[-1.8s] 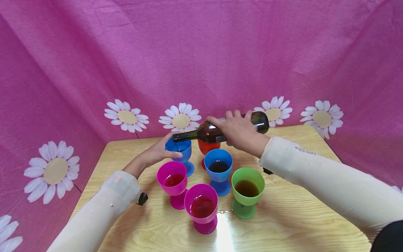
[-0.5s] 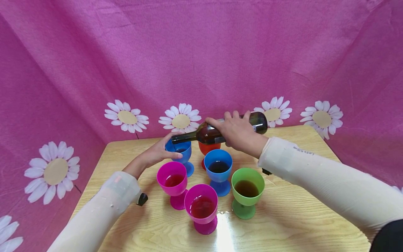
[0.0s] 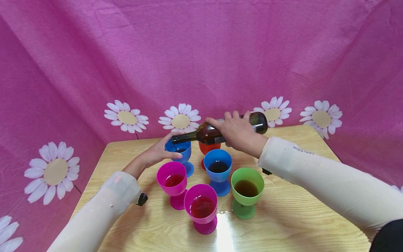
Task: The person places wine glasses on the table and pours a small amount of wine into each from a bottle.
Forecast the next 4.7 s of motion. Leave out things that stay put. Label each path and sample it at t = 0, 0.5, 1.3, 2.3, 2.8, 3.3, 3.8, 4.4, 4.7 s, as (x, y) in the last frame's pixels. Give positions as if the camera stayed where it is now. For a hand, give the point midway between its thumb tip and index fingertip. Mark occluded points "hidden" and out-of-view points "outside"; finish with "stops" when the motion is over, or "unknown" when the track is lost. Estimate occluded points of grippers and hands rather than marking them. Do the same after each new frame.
dark green glass wine bottle: (227, 130) (227, 130) (226, 130) (227, 130) (227, 130) (227, 131) (229, 131) (232, 133) (235, 135)

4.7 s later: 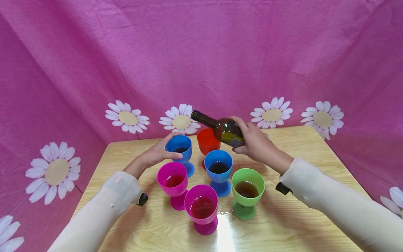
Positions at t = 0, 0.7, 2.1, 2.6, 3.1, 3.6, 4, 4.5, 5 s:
dark green glass wine bottle: (236, 135) (244, 139) (271, 153) (276, 155) stops
left hand: (185, 144) (186, 143) (186, 144) (186, 144) (187, 144) (191, 138) (205, 137) (208, 137) (209, 137)
right hand: (233, 134) (242, 138) (268, 149) (273, 151) stops

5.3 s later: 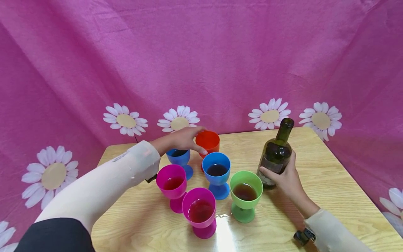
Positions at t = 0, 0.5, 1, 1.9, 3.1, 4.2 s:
dark green glass wine bottle: (275, 157) (275, 157) (268, 150) (265, 146) (271, 141) (275, 138)

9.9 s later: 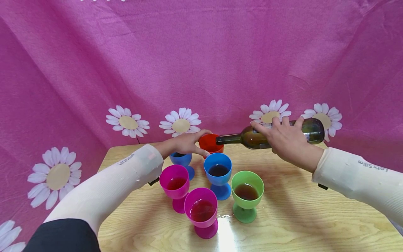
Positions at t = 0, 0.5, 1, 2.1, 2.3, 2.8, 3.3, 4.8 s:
dark green glass wine bottle: (275, 134) (275, 134) (276, 134) (275, 138) (275, 140) (272, 146) (268, 153) (256, 147)
right hand: (262, 136) (262, 136) (261, 136) (261, 137) (262, 138) (261, 145) (261, 150) (256, 148)

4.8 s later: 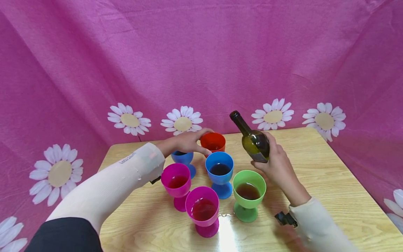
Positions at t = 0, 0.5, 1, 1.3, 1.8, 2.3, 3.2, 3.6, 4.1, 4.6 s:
dark green glass wine bottle: (258, 146) (262, 147) (265, 150) (265, 151) (266, 152) (269, 154) (273, 156) stops
right hand: (258, 147) (261, 147) (263, 148) (263, 150) (264, 150) (267, 151) (270, 153) stops

